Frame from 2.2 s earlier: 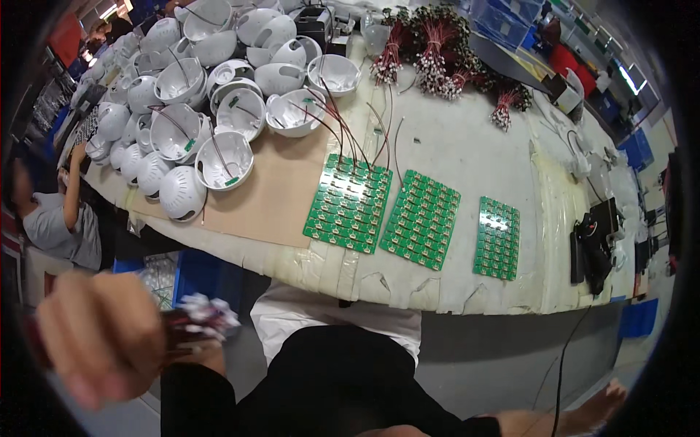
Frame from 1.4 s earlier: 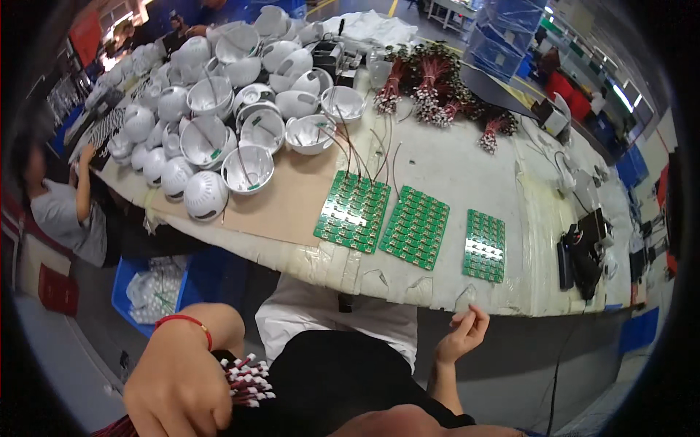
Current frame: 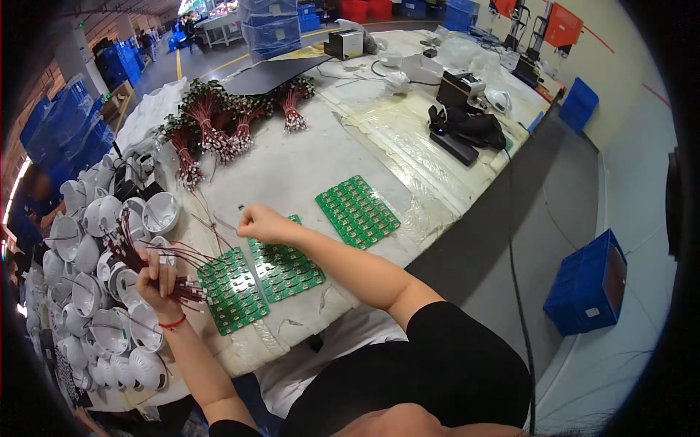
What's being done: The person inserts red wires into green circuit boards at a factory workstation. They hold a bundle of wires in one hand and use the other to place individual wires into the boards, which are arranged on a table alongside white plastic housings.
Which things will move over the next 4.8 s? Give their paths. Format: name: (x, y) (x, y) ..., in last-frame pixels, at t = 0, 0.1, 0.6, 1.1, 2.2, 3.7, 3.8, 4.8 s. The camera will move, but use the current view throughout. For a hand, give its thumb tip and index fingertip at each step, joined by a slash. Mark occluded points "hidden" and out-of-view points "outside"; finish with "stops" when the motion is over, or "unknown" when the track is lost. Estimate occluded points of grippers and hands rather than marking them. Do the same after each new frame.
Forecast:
flat black rectangular device: (453, 146) (453, 146) (453, 146) (443, 146) (389, 142) stops
single red wire: (222, 222) (212, 212) (352, 100) hidden hidden hidden hidden hidden
left hand: (147, 268)/(143, 259) (152, 274)/(149, 266) (150, 273)/(146, 261) (155, 271)/(149, 264) (179, 281)/(184, 259) (165, 277)/(161, 258) (172, 279)/(169, 263) (166, 277)/(162, 258)
right hand: (238, 234)/(244, 236) (235, 226)/(239, 232) (338, 124)/(337, 124) (454, 144)/(458, 147) (446, 117)/(447, 115) (320, 86)/(283, 69) (324, 91)/(285, 73) (178, 45)/(159, 41)

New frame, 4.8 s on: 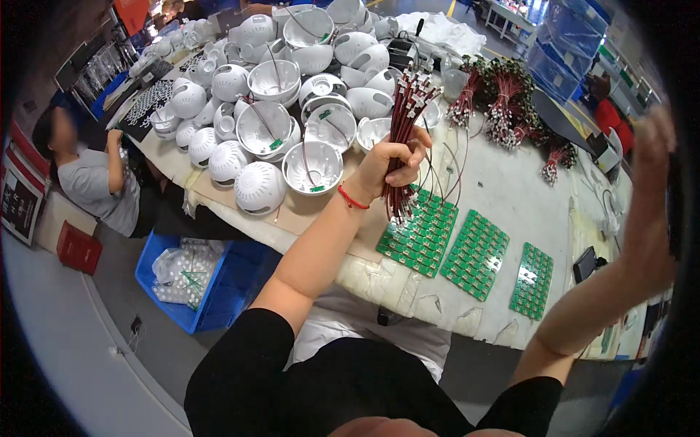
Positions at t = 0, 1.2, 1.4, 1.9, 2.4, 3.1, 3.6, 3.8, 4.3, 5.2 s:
bundle of red wires with white connectors: (401, 147) (409, 157) (409, 157) (415, 162) (414, 159) (413, 160) (413, 160) (413, 160) (416, 163) (431, 173)
single red wire: hidden (489, 194) (495, 192) (499, 189) (489, 174) (453, 178) (446, 181) (447, 180) (442, 184) hidden
left hand: (409, 159)/(427, 145) (416, 168)/(433, 159) (416, 168)/(434, 158) (423, 175)/(438, 167) (421, 173)/(437, 163) unknown

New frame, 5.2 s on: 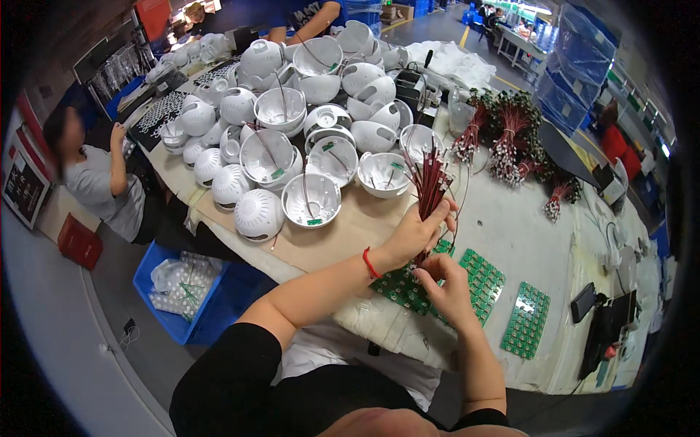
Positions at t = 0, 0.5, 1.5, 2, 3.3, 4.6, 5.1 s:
bundle of red wires with white connectors: (427, 213) (422, 215) (420, 211) (422, 223) (407, 208) (416, 199) (412, 203)
single red wire: hidden (424, 252) (418, 251) (436, 245) (465, 212) (455, 214) (455, 214)
left hand: (445, 202)/(454, 210) (442, 199)/(446, 214) (439, 199)/(440, 214) (445, 211)/(443, 221) (424, 189)/(433, 190) (437, 194)/(433, 198) (437, 195)/(434, 196)
right hand: (419, 273)/(427, 269) (427, 277)/(429, 278) (432, 270)/(425, 277) (451, 274)/(450, 277) (450, 255)/(454, 255) (441, 260)/(435, 265) (421, 274)/(409, 286)

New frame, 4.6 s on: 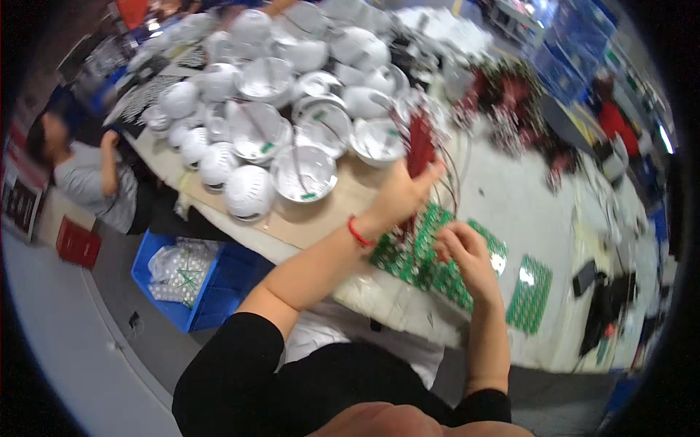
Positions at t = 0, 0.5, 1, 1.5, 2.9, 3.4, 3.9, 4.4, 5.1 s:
bundle of red wires with white connectors: (417, 169) (413, 174) (432, 174) (417, 165) (410, 172) (425, 169) (422, 170) (432, 180) (423, 164)
single red wire: hidden (413, 232) (458, 223) (494, 215) (447, 187) (458, 200) (465, 180) hidden hidden
left hand: (440, 164)/(435, 168) (439, 165)/(436, 166) (451, 164)/(445, 169) (432, 152)/(430, 157) (431, 154)/(435, 165) (439, 156)/(435, 155) (439, 153)/(438, 162) (445, 168)/(442, 183) (438, 162)/(432, 185)
right hand: (444, 234)/(439, 239) (425, 250)/(413, 263) (452, 270)/(452, 273) (462, 224)/(461, 223) (440, 224)/(445, 224) (445, 228)/(448, 226) (450, 210)/(455, 229) (430, 228)/(431, 235) (429, 235)/(416, 234)

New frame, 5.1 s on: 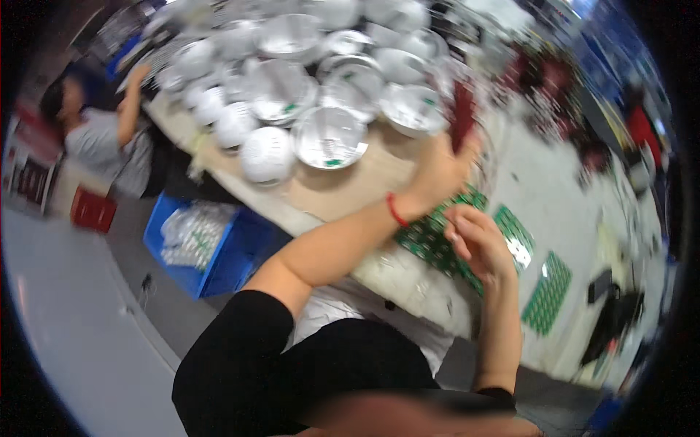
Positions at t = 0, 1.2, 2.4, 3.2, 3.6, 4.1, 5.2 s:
bundle of red wires with white connectors: (462, 137) (427, 129) (428, 127) (458, 148) (464, 142) (420, 130) (407, 121)
single red wire: hidden (509, 175) (464, 147) hidden hidden hidden hidden
single red wire: hidden hidden hidden (463, 177) (481, 161) (504, 138) (459, 138)
left hand: (479, 136)/(470, 162) (435, 99)/(444, 119) (450, 108)/(454, 117) (474, 128)/(471, 138) (490, 134)/(477, 143) (441, 97)/(450, 117) (420, 82)/(440, 91)
right hand: (461, 217)/(446, 215) (478, 211)/(480, 216) (455, 197)/(459, 193) (458, 205)/(462, 207) (555, 227)/(554, 223) (510, 214)/(506, 212) (450, 187)/(454, 182)

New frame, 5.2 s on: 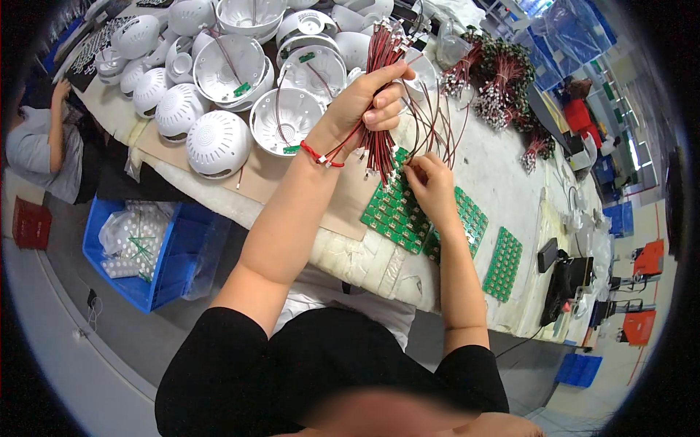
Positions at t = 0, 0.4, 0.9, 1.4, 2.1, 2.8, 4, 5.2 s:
bundle of red wires with white connectors: (380, 104) (384, 94) (389, 104) (418, 123) (389, 109) (373, 100) (384, 107) (404, 113)
single red wire: hidden hidden (396, 154) (429, 159) (432, 130) (424, 134) (403, 125) hidden
left hand: (396, 66)/(417, 77) (407, 73)/(416, 87) (413, 79)/(411, 102) (447, 105)/(443, 115) (407, 78)/(416, 94) (393, 68)/(402, 80) (407, 81)/(412, 91) (427, 97)/(426, 111)
right hand: (408, 169)/(411, 165) (403, 172)/(406, 166) (395, 185)/(395, 191) (425, 206)/(424, 208) (418, 168)/(418, 169) (404, 174)/(405, 172) (391, 176)/(395, 173) (396, 198)/(398, 200)

